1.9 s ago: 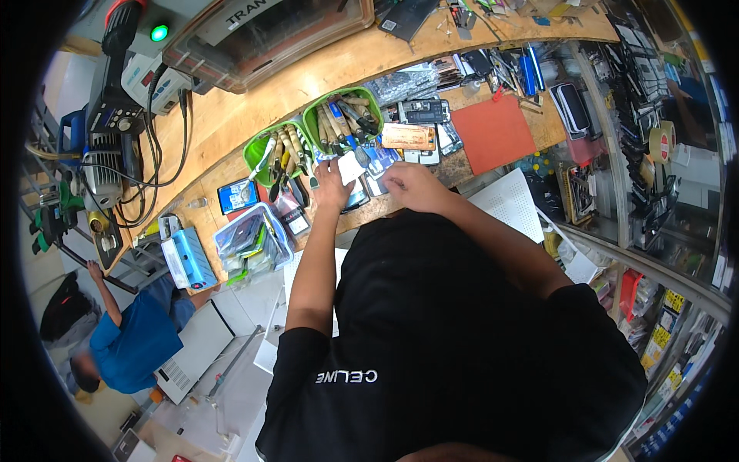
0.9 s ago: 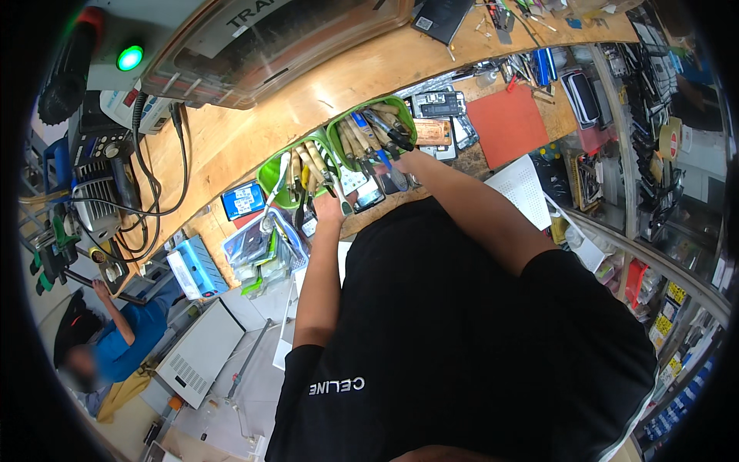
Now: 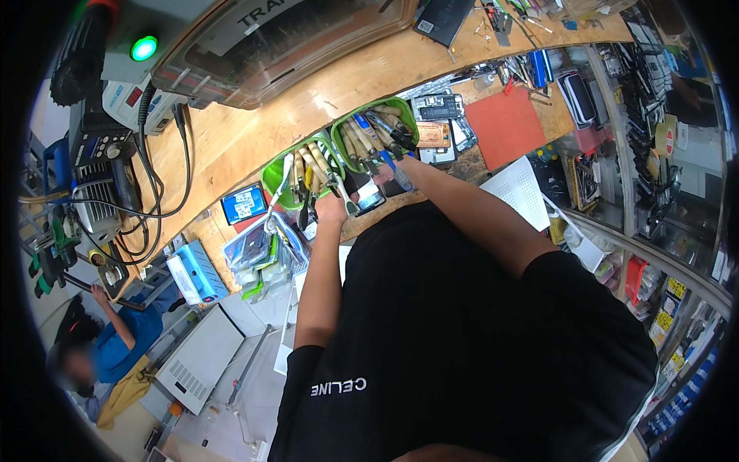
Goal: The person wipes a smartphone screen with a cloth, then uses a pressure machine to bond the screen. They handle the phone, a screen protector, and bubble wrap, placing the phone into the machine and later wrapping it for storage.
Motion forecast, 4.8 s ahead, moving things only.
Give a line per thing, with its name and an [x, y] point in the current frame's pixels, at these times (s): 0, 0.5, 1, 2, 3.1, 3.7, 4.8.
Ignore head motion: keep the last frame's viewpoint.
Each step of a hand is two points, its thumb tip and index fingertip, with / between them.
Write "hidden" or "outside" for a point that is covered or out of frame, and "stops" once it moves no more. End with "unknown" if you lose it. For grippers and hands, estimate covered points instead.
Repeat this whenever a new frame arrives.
smartphone screen with flex cable: [357, 184] [354, 183] [353, 185] [389, 238] [497, 159] [502, 128] [513, 124]
left hand: [357, 199]/[336, 173] [352, 198]/[335, 174] [351, 198]/[336, 177] [391, 279]/[382, 206] [475, 147]/[463, 146] [383, 165]/[376, 155] [475, 223]/[468, 219]
right hand: [363, 170]/[366, 175] [358, 173]/[362, 177] [356, 176]/[362, 183] [421, 224]/[400, 208] [495, 154]/[486, 150] [506, 121]/[499, 111] [504, 117]/[506, 116]

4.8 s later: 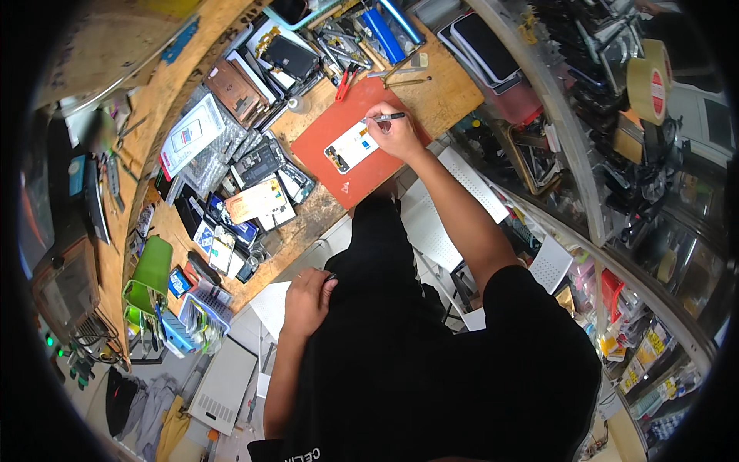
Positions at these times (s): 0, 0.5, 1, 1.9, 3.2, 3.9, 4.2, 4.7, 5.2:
smartphone screen with flex cable: [352, 147] [352, 147] [352, 147] [352, 147] [362, 140] stops
marker pen: [386, 118] [385, 123] [392, 121] [350, 242] hidden hidden hidden hidden hidden
small black pen cap: [331, 277] [327, 276] [323, 276] [294, 272] hidden hidden hidden hidden hidden
left hand: [333, 283]/[326, 279] [330, 281]/[325, 276] [325, 283]/[323, 274] [297, 278]/[292, 269] [316, 174]/[318, 165] [342, 160]/[352, 145] [346, 174]/[355, 158] [346, 172]/[345, 152] [365, 175]/[355, 146]
right hand: [368, 122]/[371, 119] [370, 124]/[371, 122] [374, 122]/[377, 118] [320, 259]/[328, 254] [368, 153]/[377, 150] [369, 150]/[370, 153] [372, 144]/[372, 146] [369, 138]/[373, 140] [371, 143]/[377, 145]

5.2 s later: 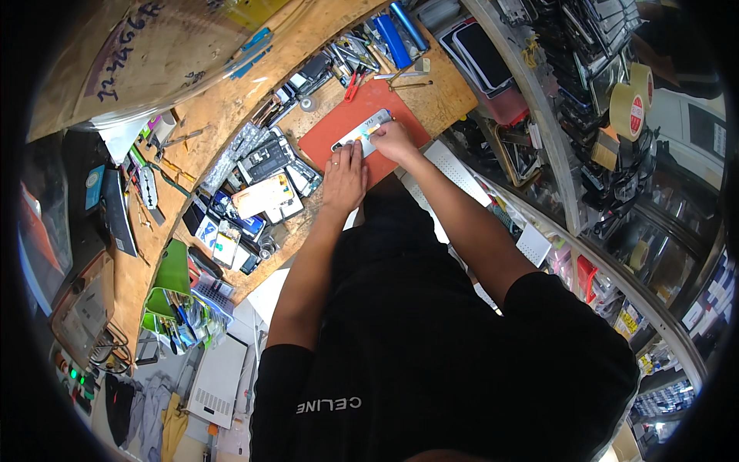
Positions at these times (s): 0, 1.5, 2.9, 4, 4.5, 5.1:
smartphone screen with flex cable: [363, 135] [378, 169] [341, 200] [344, 267] [467, 328] [476, 339]
bubble wrap pouch: hidden hidden [336, 189] [342, 264] [374, 324] [496, 323]
left hand: [365, 168]/[356, 142] [373, 212]/[349, 175] [332, 228]/[332, 212] [337, 290]/[339, 281] [362, 335]/[362, 308] [489, 331]/[499, 319]
right hand: [370, 138]/[375, 139] [386, 172]/[377, 170] [444, 150]/[439, 144] [372, 269]/[369, 263] [464, 350]/[471, 338] [472, 351]/[480, 341]

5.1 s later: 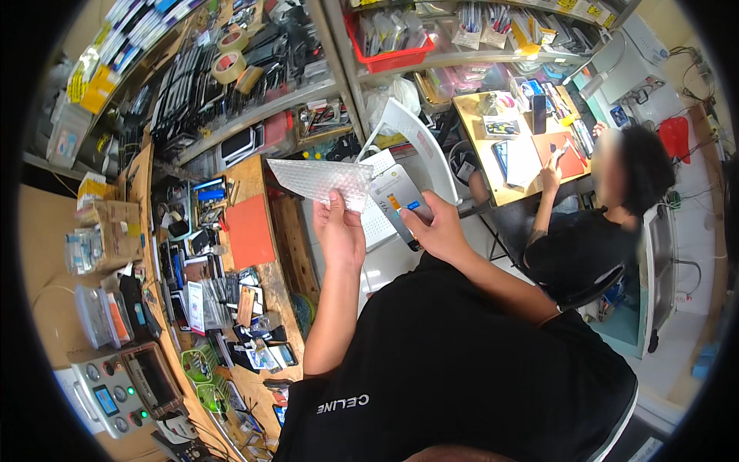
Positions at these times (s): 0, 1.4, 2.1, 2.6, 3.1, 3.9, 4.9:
smartphone screen with flex cable: [403, 204] [454, 139] [438, 128] [439, 99] [436, 96] outside hidden
bubble wrap pouch: [323, 182] [431, 97] [428, 103] [434, 93] [433, 92] outside hidden
left hand: [331, 191]/[331, 178] [423, 96]/[443, 92] [439, 107]/[444, 105] [447, 103]/[456, 94] [450, 116]/[454, 106] [375, 185]/[379, 183] [367, 216]/[370, 214]
right hand: [404, 214]/[407, 201] [461, 140]/[464, 122] [453, 137]/[451, 130] [463, 134]/[458, 137] [456, 133]/[455, 132] [551, 2]/[547, 6] outside

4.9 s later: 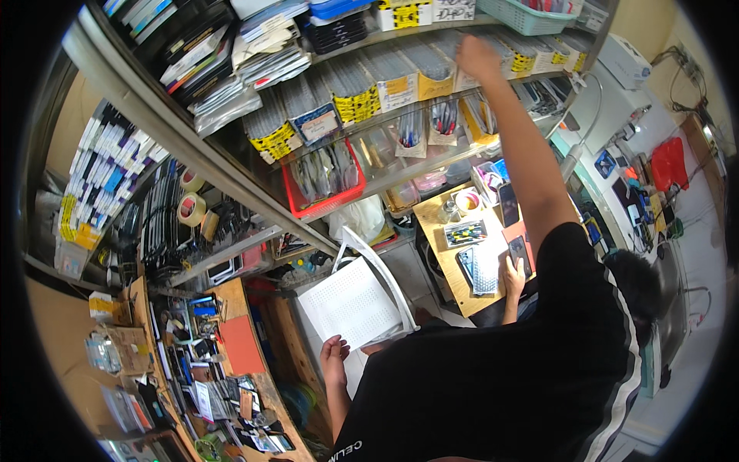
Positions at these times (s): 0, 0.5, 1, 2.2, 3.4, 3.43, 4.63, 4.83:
left hand: [335, 342]/[339, 338] [342, 356]/[345, 352] [351, 362]/[352, 357] [413, 451]/[417, 447] [354, 398]/[365, 390] [352, 393]/[364, 386] [412, 451]/[411, 450] [483, 444]/[484, 444]
right hand: [460, 52]/[467, 46] [467, 51]/[460, 42] [444, 37]/[450, 34] [326, 340]/[323, 335] [270, 311]/[278, 307] [269, 309]/[276, 305] outside outside

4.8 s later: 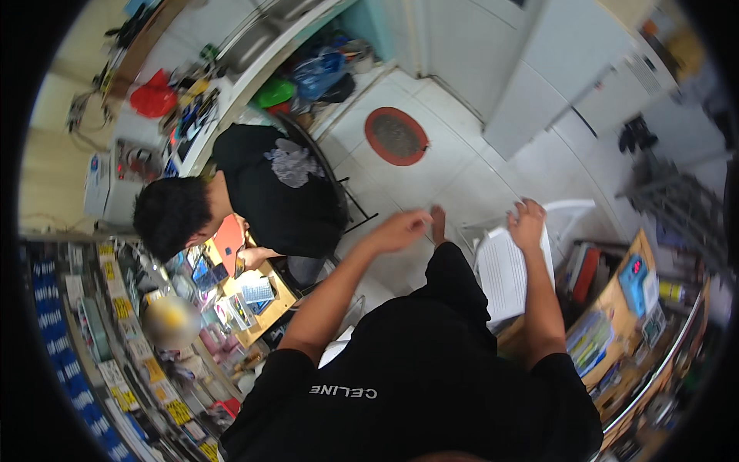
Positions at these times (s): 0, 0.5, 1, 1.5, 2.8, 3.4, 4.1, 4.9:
left hand: [424, 229]/[429, 222] [336, 168]/[311, 160] [345, 161]/[325, 164] [352, 147]/[342, 154] [464, 195]/[462, 198] [496, 267]/[496, 258] [472, 350]/[478, 353] [380, 229]/[383, 229]
right hand: [511, 213]/[518, 204] [566, 194]/[572, 200] [369, 71]/[377, 71] [305, 134]/[308, 136] [427, 219]/[423, 224] [393, 321]/[394, 310] [390, 328]/[391, 323] [443, 132]/[446, 136]

